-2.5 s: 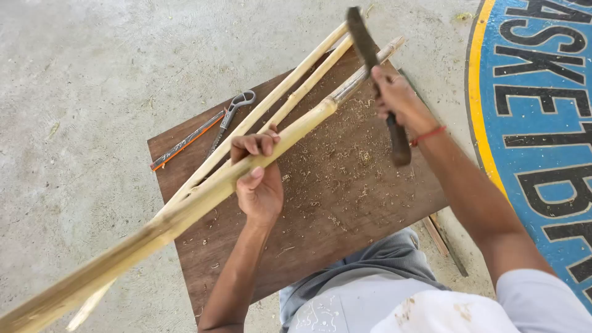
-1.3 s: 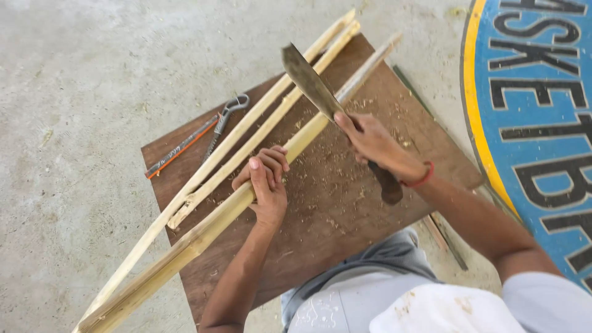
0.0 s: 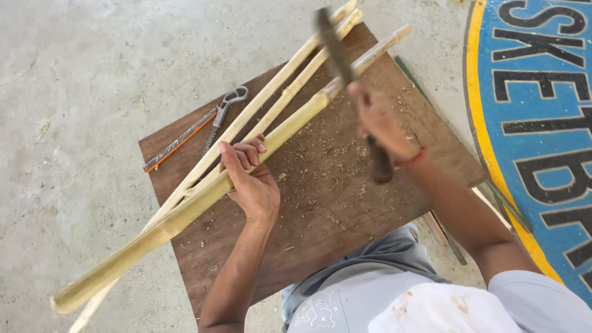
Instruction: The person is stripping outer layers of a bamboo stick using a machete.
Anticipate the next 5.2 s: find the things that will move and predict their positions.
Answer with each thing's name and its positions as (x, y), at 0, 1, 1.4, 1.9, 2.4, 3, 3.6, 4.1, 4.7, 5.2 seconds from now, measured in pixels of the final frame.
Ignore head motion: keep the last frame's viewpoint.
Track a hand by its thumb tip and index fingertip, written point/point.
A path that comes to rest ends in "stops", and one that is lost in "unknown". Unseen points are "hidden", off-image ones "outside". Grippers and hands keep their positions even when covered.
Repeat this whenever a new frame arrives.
thick bamboo stick: (254, 158) (252, 159) (259, 167) (257, 166) (268, 170) (273, 170) (283, 174) (284, 178) (291, 178) (292, 179)
machete with dark handle: (352, 90) (336, 102) (357, 91) (334, 111) (353, 94) (379, 77) (363, 100) (366, 93) (374, 94) (373, 98)
left hand: (218, 150)/(243, 168) (216, 153)/(243, 170) (234, 154)/(256, 180) (234, 155)/(257, 179) (256, 159)/(271, 185) (262, 160)/(277, 188) (284, 167)/(296, 189) (292, 176)/(296, 193) (301, 174)/(303, 192) (300, 175)/(302, 193)
right hand: (351, 94)/(352, 119) (337, 103)/(333, 121) (353, 87)/(356, 112) (341, 107)/(344, 131) (354, 99)/(361, 124) (378, 63)/(380, 87) (362, 93)/(364, 116) (364, 85)/(366, 106) (370, 89)/(372, 112) (366, 92)/(370, 114)

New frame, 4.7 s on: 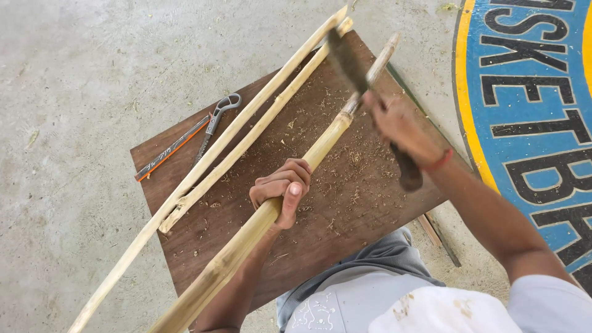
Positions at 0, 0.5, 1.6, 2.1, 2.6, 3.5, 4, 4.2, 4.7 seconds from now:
thick bamboo stick: (289, 186) (289, 187) (287, 179) (287, 182) (273, 175) (261, 170) (264, 175) (269, 176) (275, 181)
machete with dark handle: (370, 103) (369, 106) (371, 109) (353, 135) (346, 124) (344, 116) (335, 121) (345, 113) (355, 112)
left hand: (299, 182)/(301, 200) (298, 183)/(299, 200) (294, 172)/(298, 192) (296, 172)/(300, 194) (261, 161)/(276, 188) (231, 166)/(257, 181) (251, 167)/(263, 174) (256, 177)/(271, 190) (266, 186)/(278, 202)
right hand: (366, 98)/(368, 120) (362, 100)/(366, 122) (368, 99)/(372, 125) (353, 134)/(353, 152) (348, 125)/(355, 149) (342, 114)/(339, 130) (334, 121)/(339, 141) (342, 105)/(347, 128) (353, 109)/(356, 131)

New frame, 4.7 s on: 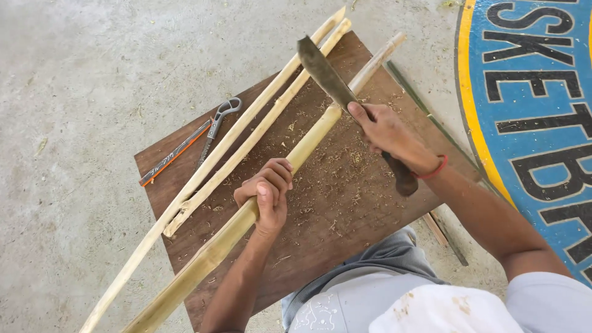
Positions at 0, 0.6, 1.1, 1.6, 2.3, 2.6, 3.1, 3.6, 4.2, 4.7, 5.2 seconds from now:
thick bamboo stick: (274, 181) (272, 180) (267, 177) (260, 174) (267, 178) (270, 178) (262, 178) (254, 172) (252, 173) (254, 179) (246, 176)
machete with dark handle: (354, 109) (369, 93) (335, 126) (328, 127) (370, 95) (362, 99) (357, 100) (362, 94) (322, 123) (359, 101) (349, 110)
left hand: (265, 186)/(279, 201) (257, 178)/(277, 200) (247, 171)/(267, 190) (235, 167)/(256, 182) (254, 178)/(270, 197) (266, 174)/(268, 181) (243, 180)/(262, 195) (219, 174)/(244, 194) (236, 173)/(255, 185) (229, 180)/(250, 196) (214, 167)/(237, 192)
right hand: (352, 107)/(356, 128) (363, 87)/(368, 112) (338, 111)/(344, 135) (330, 115)/(337, 136) (362, 88)/(365, 112) (356, 91)/(363, 117) (351, 96)/(359, 120) (359, 86)/(365, 109) (318, 120)/(326, 142) (353, 95)/(359, 116) (343, 104)/(349, 124)

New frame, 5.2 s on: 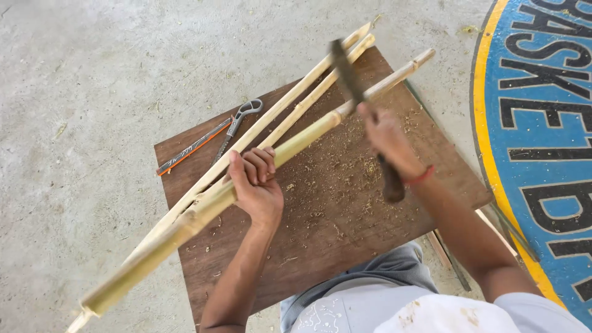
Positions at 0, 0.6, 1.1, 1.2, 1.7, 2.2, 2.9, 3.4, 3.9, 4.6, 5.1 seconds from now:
thick bamboo stick: (262, 168) (262, 170) (264, 167) (253, 162) (248, 163) (263, 163) (274, 167) (265, 167) (269, 170) (266, 170) (275, 171)
machete with dark handle: (364, 114) (351, 118) (363, 111) (404, 97) (368, 105) (354, 118) (338, 119) (349, 119) (371, 108) (374, 116) (357, 126)
left hand: (232, 155)/(252, 183) (233, 158)/(252, 186) (243, 157)/(261, 178) (210, 152)/(232, 178) (201, 153)/(224, 178) (249, 155)/(261, 163) (259, 162)/(274, 182) (243, 155)/(260, 182) (247, 159)/(265, 185) (244, 159)/(263, 184) (256, 157)/(273, 183)
right hand: (359, 108)/(363, 128) (347, 116)/(351, 136) (356, 105)/(358, 114) (400, 87)/(400, 107) (361, 97)/(358, 115) (351, 113)/(356, 137) (335, 122)/(335, 140) (349, 111)/(353, 126) (365, 102)/(370, 124) (369, 107)/(376, 131) (352, 122)/(362, 145)

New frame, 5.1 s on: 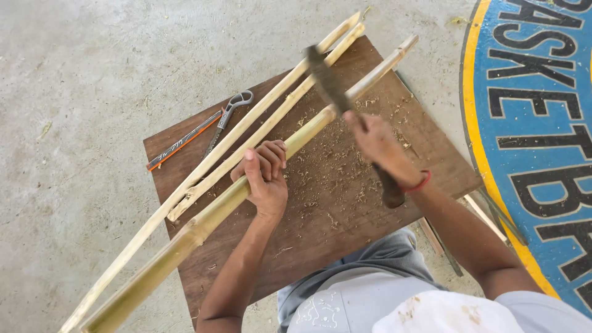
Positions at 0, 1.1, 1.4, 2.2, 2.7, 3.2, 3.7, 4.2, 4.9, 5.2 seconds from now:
thick bamboo stick: (268, 166) (253, 158) (257, 163) (275, 170) (280, 174) (285, 177) stops
machete with dark handle: (352, 120) (392, 93) (352, 117) (360, 112) (335, 147) (353, 134) (357, 128) (364, 118) (374, 113) (374, 110)
left hand: (248, 153)/(267, 179) (207, 151)/(236, 164) (223, 153)/(247, 171) (261, 156)/(277, 179) (273, 162)/(290, 180) (281, 168)/(294, 184) (273, 162)/(289, 181) (285, 167)/(295, 186) stops
right hand: (347, 115)/(356, 139) (385, 85)/(385, 106) (348, 115)/(355, 138) (359, 105)/(360, 130) (336, 156)/(343, 150) (365, 142)/(361, 130) (363, 136)/(368, 132) (371, 127)/(375, 119) (375, 121)/(381, 123) (376, 116)/(383, 118)

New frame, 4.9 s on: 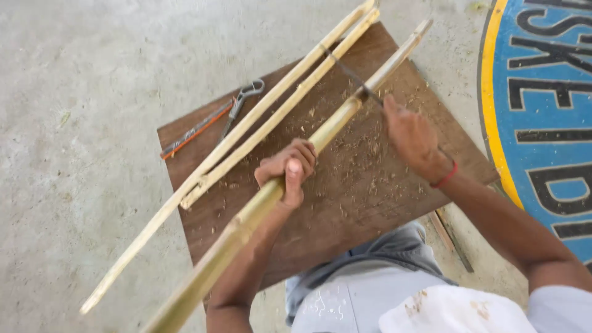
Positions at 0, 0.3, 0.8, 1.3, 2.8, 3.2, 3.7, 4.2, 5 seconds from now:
thick bamboo stick: (294, 166) (293, 165) (263, 146) (271, 147) (264, 152) (267, 159) (270, 164) (278, 166) (268, 160)
machete with dark handle: (383, 104) (383, 100) (393, 86) (374, 94) (395, 70) (395, 69) (390, 85) (368, 101) (373, 91)
left hand: (293, 162)/(304, 176) (292, 158)/(304, 176) (225, 136)/(253, 152) (264, 167)/(270, 151) (226, 148)/(251, 176) (240, 153)/(259, 179) (257, 158)/(270, 182) (273, 164)/(281, 184) (251, 163)/(263, 182)
right hand: (384, 113)/(390, 114) (385, 107)/(392, 109) (397, 92)/(400, 86) (381, 99)/(380, 95) (385, 75)/(382, 92) (390, 69)/(388, 84) (391, 77)/(389, 96) (365, 103)/(366, 123) (371, 89)/(372, 107)

